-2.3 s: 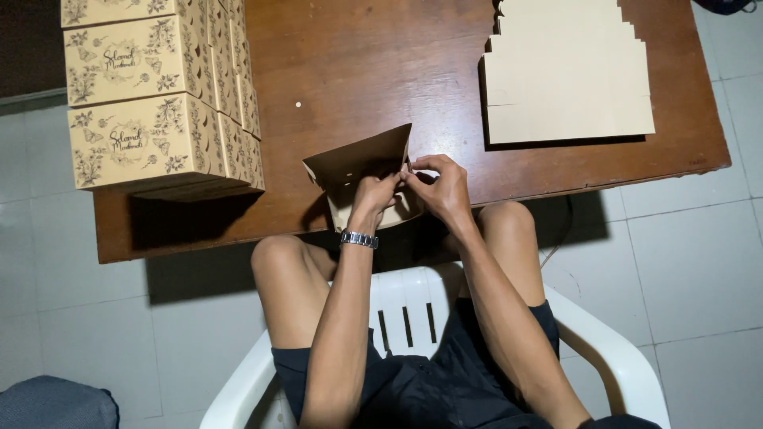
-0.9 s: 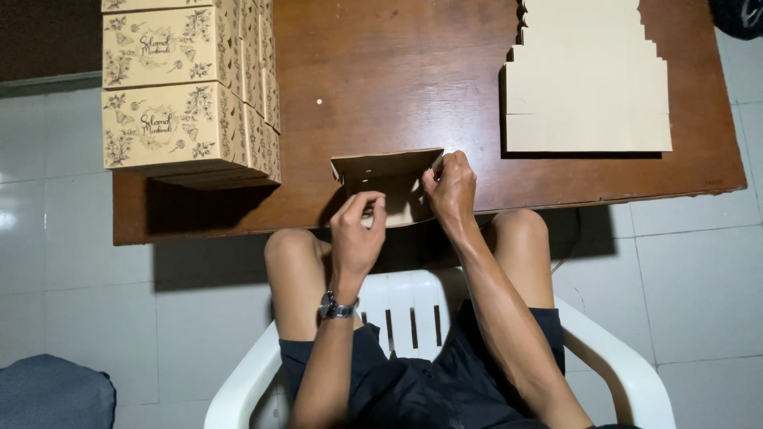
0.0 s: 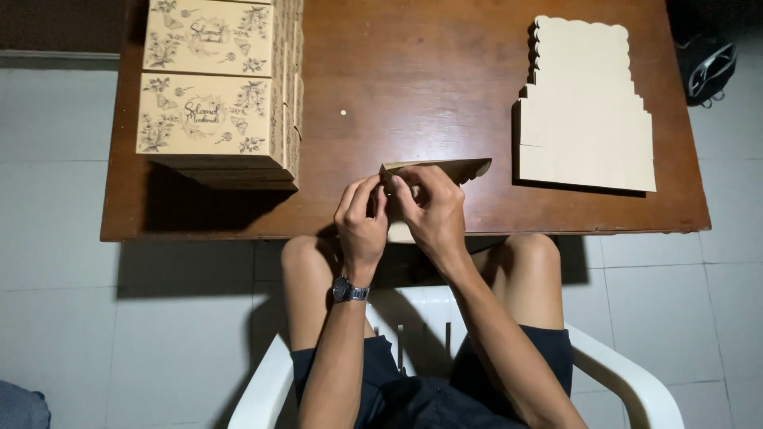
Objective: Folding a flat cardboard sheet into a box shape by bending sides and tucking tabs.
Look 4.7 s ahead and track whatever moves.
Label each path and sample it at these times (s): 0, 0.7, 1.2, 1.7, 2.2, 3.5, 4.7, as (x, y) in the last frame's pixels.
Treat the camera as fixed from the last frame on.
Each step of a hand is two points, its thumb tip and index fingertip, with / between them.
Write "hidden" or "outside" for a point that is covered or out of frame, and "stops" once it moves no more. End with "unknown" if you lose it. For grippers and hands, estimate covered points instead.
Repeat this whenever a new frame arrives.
brown printed cardboard box: (429, 191) (437, 190) (437, 192) (434, 194) (436, 196) (438, 197) (446, 194)
left hand: (378, 188)/(381, 177) (388, 185)/(387, 179) (393, 189)/(387, 184) (390, 192)/(387, 187) (391, 193)/(387, 187) (392, 194)/(390, 189) (396, 195)/(398, 177)
right hand: (394, 179)/(399, 176) (404, 190)/(404, 190) (403, 191)/(402, 192) (401, 195)/(400, 194) (400, 200)/(398, 197) (398, 197)/(396, 190) (399, 188)/(400, 180)

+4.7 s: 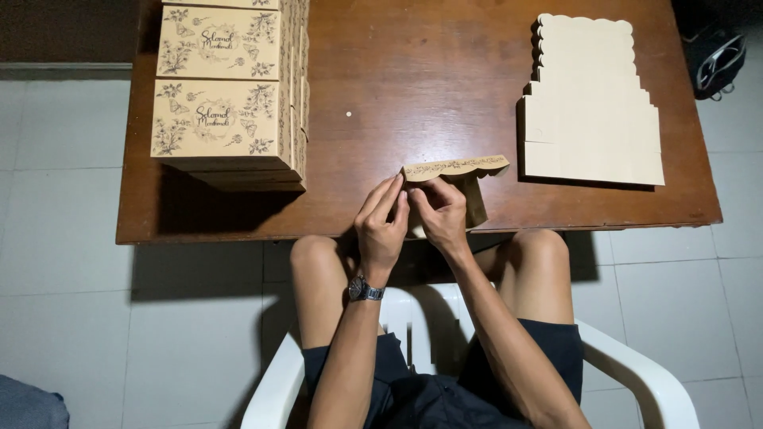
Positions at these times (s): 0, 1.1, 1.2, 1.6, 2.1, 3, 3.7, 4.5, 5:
brown printed cardboard box: (451, 191) (445, 183) (439, 188) (427, 196) (428, 191) stops
left hand: (401, 193)/(402, 175) (391, 185)/(391, 177) (388, 185)/(388, 177) (377, 179)/(377, 171) (400, 189)/(394, 197) (467, 177)/(471, 168) (470, 185)/(475, 177) (471, 188)/(474, 185) (465, 188)/(468, 186)
right hand: (403, 186)/(404, 178) (409, 187)/(403, 174) (414, 197)/(414, 179) (465, 187)/(492, 171) (482, 170)/(485, 166) (477, 180)/(478, 172) (470, 182)/(476, 177) (469, 189)/(475, 184) (465, 189)/(470, 184)

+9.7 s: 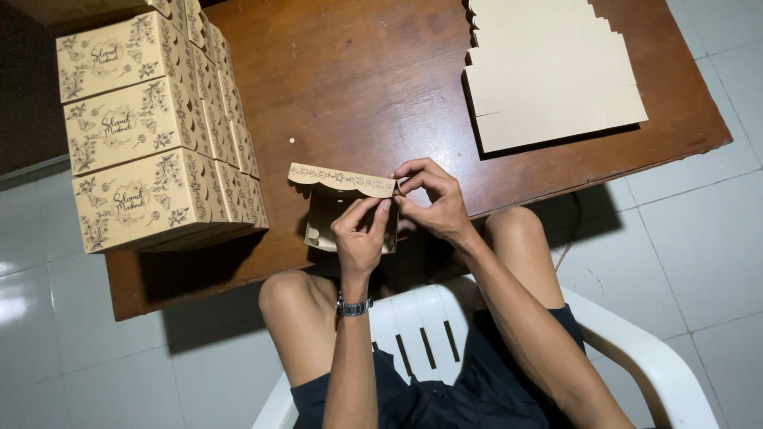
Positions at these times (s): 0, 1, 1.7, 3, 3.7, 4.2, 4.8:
brown printed cardboard box: (346, 206) (344, 208) (341, 206) (363, 212) (369, 198) stops
left hand: (387, 200)/(390, 198) (388, 202)/(389, 200) (389, 200)/(384, 186) (318, 214)/(304, 194) (321, 206)/(314, 181) (318, 231)/(319, 206) (351, 232)/(333, 207)
right hand: (392, 198)/(396, 192) (395, 200)/(399, 194) (398, 198)/(400, 192) (409, 174)/(408, 168) (422, 162)/(404, 143) (423, 196)/(411, 179) (428, 219)/(420, 204)

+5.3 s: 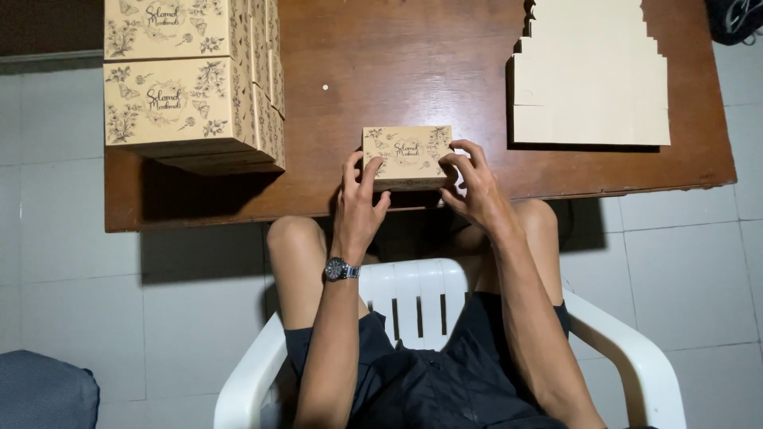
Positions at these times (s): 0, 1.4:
right hand: (444, 191)/(445, 164) (453, 181)/(466, 149)

